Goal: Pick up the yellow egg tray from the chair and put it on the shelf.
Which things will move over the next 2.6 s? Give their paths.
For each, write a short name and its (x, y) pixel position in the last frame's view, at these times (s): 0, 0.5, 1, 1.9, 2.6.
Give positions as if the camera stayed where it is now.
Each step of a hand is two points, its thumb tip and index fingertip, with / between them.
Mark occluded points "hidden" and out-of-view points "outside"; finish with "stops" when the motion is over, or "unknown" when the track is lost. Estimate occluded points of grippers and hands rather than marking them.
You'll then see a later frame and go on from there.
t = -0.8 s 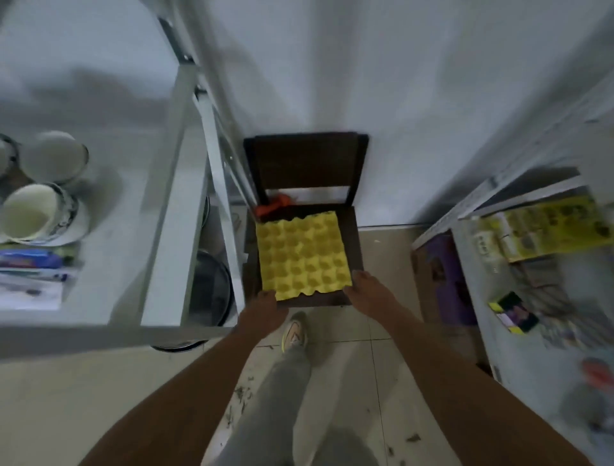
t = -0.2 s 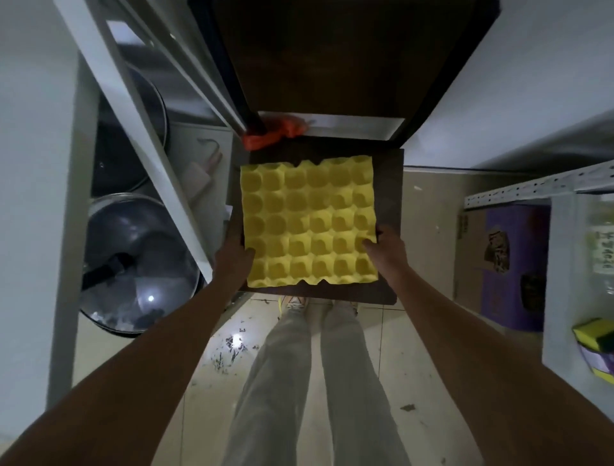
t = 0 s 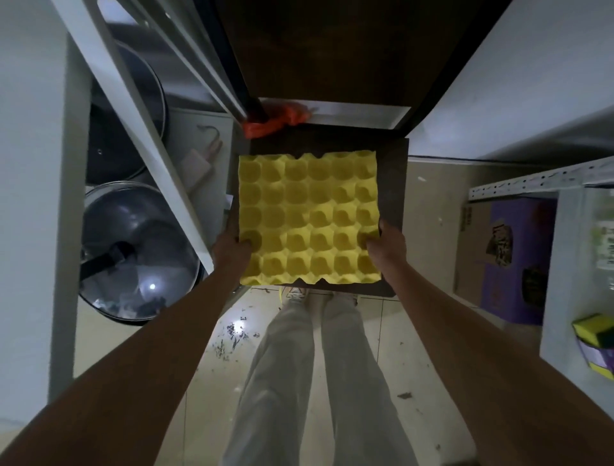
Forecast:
yellow egg tray: (309, 219) (415, 276) hidden hidden hidden
left hand: (250, 247)/(245, 232) (309, 258)/(312, 248) outside outside outside
right hand: (369, 242)/(368, 234) (483, 349)/(475, 336) outside outside outside

